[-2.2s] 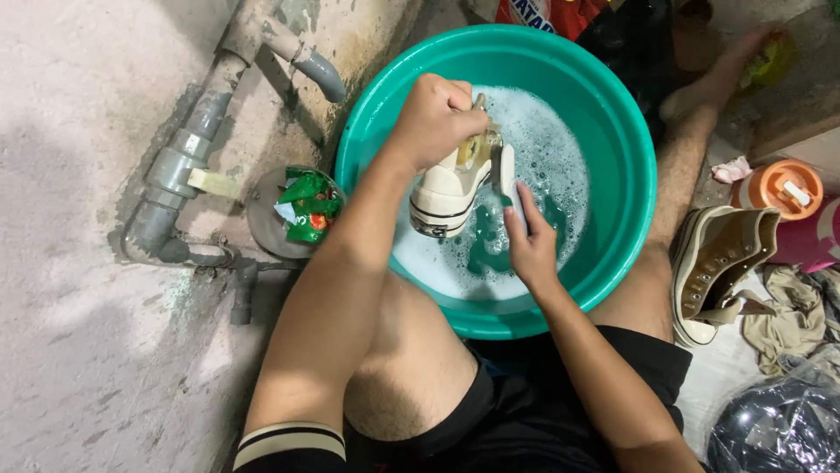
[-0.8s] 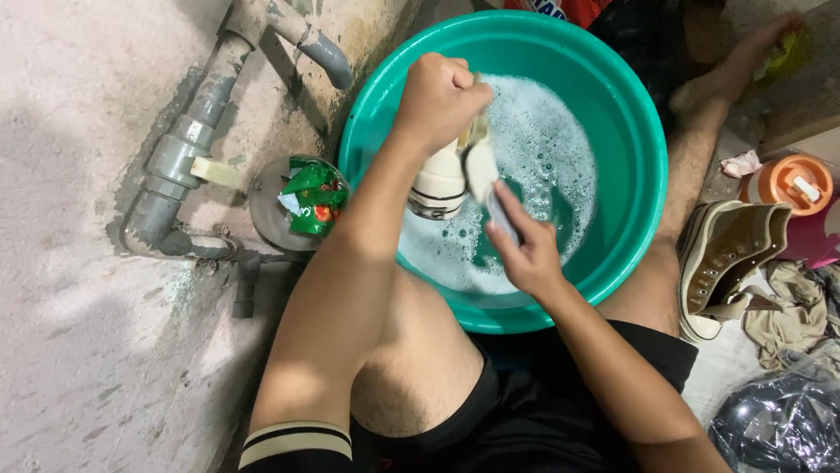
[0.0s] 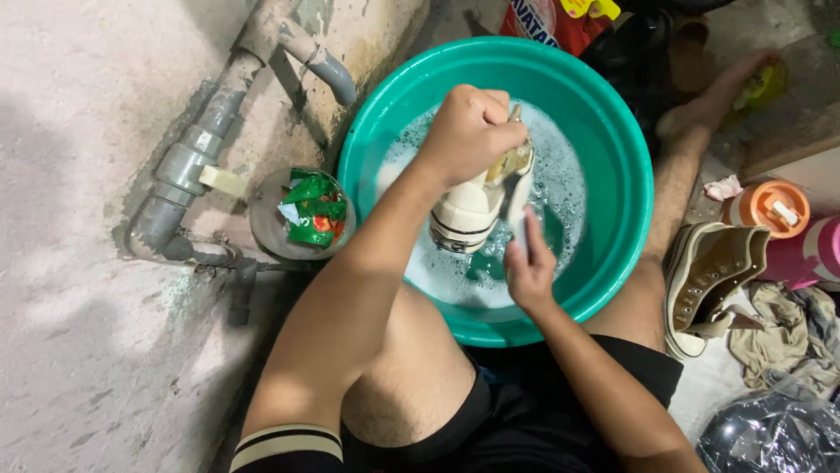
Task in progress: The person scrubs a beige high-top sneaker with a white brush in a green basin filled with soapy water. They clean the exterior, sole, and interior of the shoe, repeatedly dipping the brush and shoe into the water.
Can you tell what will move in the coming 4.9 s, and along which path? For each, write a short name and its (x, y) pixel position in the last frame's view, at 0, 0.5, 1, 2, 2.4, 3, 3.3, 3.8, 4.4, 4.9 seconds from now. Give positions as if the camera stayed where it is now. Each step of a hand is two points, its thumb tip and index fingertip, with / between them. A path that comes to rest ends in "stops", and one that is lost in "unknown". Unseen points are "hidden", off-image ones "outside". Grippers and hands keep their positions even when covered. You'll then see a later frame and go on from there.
beige high-top sneaker: (479, 194) (479, 195) (477, 198) (484, 191) (487, 194) (492, 192) (491, 191) (497, 190) (479, 183) (481, 179)
white scrub brush: (518, 210) (529, 184) (520, 202) (519, 209) (547, 193) (528, 217) (520, 222) (526, 220) (506, 212) (546, 163)
left hand: (514, 133)/(471, 138) (511, 132)/(471, 139) (512, 132)/(472, 141) (516, 143)/(475, 154) (507, 149)/(470, 156) (515, 142)/(467, 142) (514, 141)/(469, 145) (516, 139)/(468, 145) (502, 135)/(458, 136) (493, 135)/(447, 135)
right hand: (517, 238)/(534, 206) (528, 219)/(539, 190) (521, 227)/(523, 199) (526, 224)/(544, 202) (540, 222)/(554, 203) (534, 237)/(542, 211) (527, 240)/(537, 216) (527, 241)/(534, 214) (509, 235)/(523, 209) (527, 203)/(547, 177)

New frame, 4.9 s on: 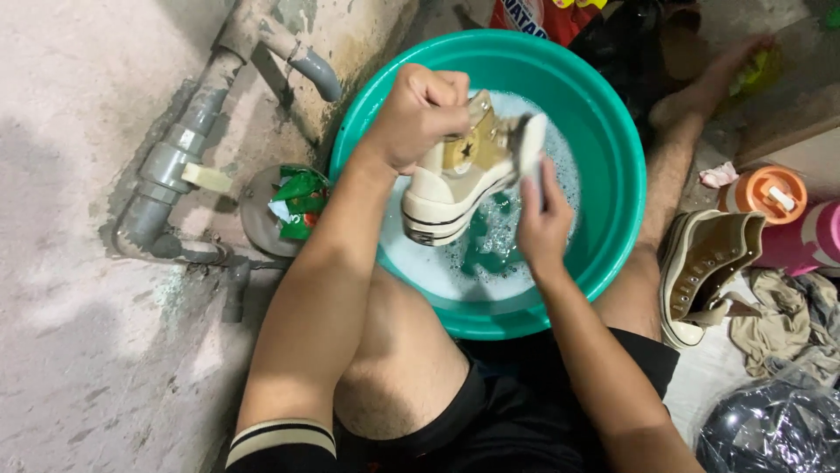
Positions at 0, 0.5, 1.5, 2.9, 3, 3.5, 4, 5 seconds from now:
beige high-top sneaker: (462, 172) (461, 161) (455, 177) (441, 179) (446, 181) (493, 180) (520, 202) (482, 153)
white scrub brush: (532, 155) (476, 219) (512, 173) (483, 192) (529, 174) (536, 211) (616, 177) (561, 125)
left hand: (472, 128)/(426, 129) (473, 109)/(432, 122) (471, 130)/(428, 129) (458, 131)/(415, 134) (456, 136)/(414, 139) (451, 147)/(413, 149) (486, 147)/(455, 170) (465, 156)/(462, 142)
right hand: (514, 195)/(533, 169) (487, 231)/(496, 198) (506, 202)/(519, 178) (491, 219)/(498, 189) (525, 195)/(530, 178) (609, 175)/(542, 133) (615, 168)/(573, 147) (558, 126)/(536, 132)

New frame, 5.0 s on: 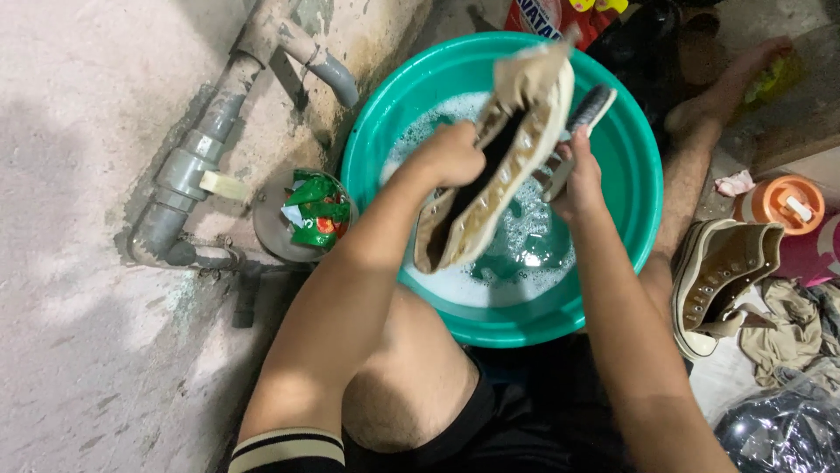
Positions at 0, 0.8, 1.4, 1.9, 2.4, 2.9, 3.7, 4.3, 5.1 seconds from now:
beige high-top sneaker: (501, 160) (449, 72) (457, 109) (488, 124) (457, 106) (444, 101) (467, 117) (485, 131) (478, 150)
white scrub brush: (580, 131) (548, 172) (528, 198) (565, 94) (535, 179) (532, 196) (579, 240) (562, 269) (535, 224)
left hand: (485, 163)/(481, 148) (404, 64)/(415, 49) (421, 74)/(417, 87) (477, 86)/(477, 86) (451, 54)/(474, 70) (451, 58)/(459, 74) (459, 61)/(440, 75) (466, 91)/(431, 95) (473, 110)/(432, 121)
right hand: (578, 132)/(553, 138) (476, 294)/(469, 278) (525, 210)/(521, 209) (547, 125)/(592, 56) (520, 190)/(536, 162) (526, 204)/(541, 173) (553, 227)/(558, 240) (537, 266)/(546, 262) (513, 245)/(525, 228)

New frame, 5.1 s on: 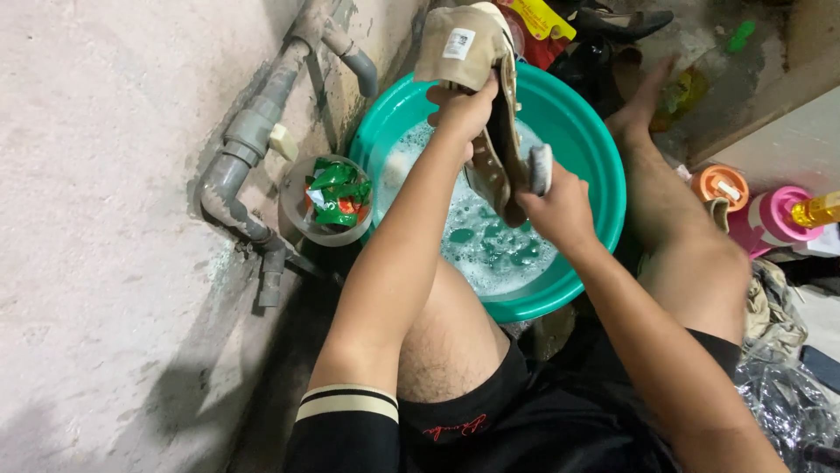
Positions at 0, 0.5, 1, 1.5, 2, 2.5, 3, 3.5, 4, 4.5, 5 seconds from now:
beige high-top sneaker: (491, 112) (536, 131) (548, 23) (505, 31) (510, 31) (517, 30) (508, 41) (519, 60) (526, 55) (529, 57) (521, 55)
white scrub brush: (539, 175) (621, 130) (647, 1) (570, 131) (490, 261) (493, 220) outside (560, 25) (544, 62) (546, 59) (533, 75)
left hand: (493, 67)/(449, 93) (498, 71)/(491, 91) outside/(524, 13) (520, 1)/(473, 38) outside/(470, 34) (486, 28)/(480, 31) (485, 57)/(463, 51) (501, 89)/(491, 61) (498, 98)/(494, 71) (510, 95)/(498, 59) (512, 85)/(492, 60)
right hand: (523, 194)/(530, 180) (595, 140)/(589, 128) (610, 22)/outside (532, 111)/(543, 109) (505, 260)/(508, 259) (501, 208)/(511, 210) outside (567, 52)/(568, 10) (562, 73)/(558, 35) (562, 65)/(555, 40) (554, 80)/(544, 48)

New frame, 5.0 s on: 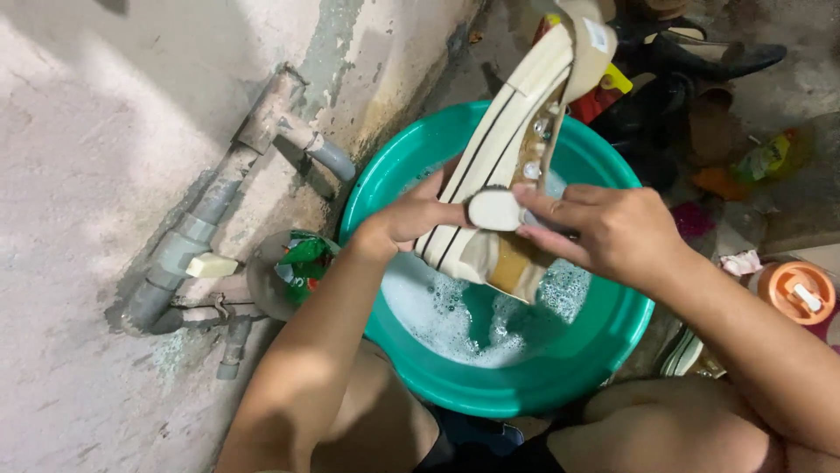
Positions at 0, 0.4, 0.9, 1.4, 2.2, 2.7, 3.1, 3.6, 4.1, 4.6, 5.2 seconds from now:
beige high-top sneaker: (509, 171) (493, 159) (493, 186) (497, 165) (518, 178) (529, 180) (508, 171) (516, 180) (516, 198) (510, 207) (509, 214)
white scrub brush: (509, 213) (506, 221) (530, 185) (552, 178) (622, 147) (598, 130) (614, 127) (532, 189) (536, 188) (596, 124) (623, 107)
left hand: (483, 219)/(482, 161) (492, 163)/(478, 150) (494, 163)/(481, 172) (472, 165)/(471, 146) (470, 192)/(484, 167) (484, 208)/(479, 183) (502, 188)/(478, 167) (507, 205)/(497, 176) (517, 216)/(503, 195) (510, 210)/(489, 188) (526, 220)/(507, 195)
right hand: (533, 225)/(528, 181) (530, 238)/(518, 209) (540, 217)/(529, 185) (556, 216)/(551, 179) (567, 186)/(589, 176) (547, 177)/(553, 164) (619, 165)/(604, 127) (539, 199)/(548, 159) (542, 200)/(568, 179) (582, 156)/(613, 144) (592, 140)/(633, 131)

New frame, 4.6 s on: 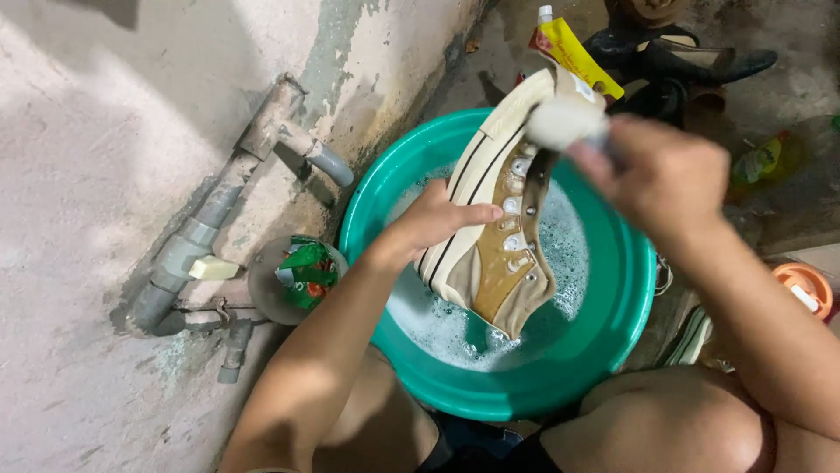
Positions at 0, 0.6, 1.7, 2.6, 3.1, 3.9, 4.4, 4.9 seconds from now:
beige high-top sneaker: (499, 210) (498, 217) (476, 202) (477, 212) (495, 174) (504, 149) (482, 181) (473, 211)
white scrub brush: (577, 130) (603, 114) (567, 126) (525, 199) (567, 158) (588, 148) (554, 196) (566, 276)
left hand: (498, 213)/(480, 193) (513, 222)/(497, 200) (497, 218)/(462, 169) (457, 236)/(487, 176) (476, 191)/(409, 119) (393, 114)/(430, 121) (417, 131)/(443, 143) (410, 138)/(447, 158)
right hand: (565, 161)/(594, 149) (575, 145)/(614, 136) (541, 157)/(563, 154) (521, 274)/(550, 198) (539, 216)/(553, 179) (559, 191)/(546, 177) (541, 236)/(536, 201) (575, 291)/(574, 282)

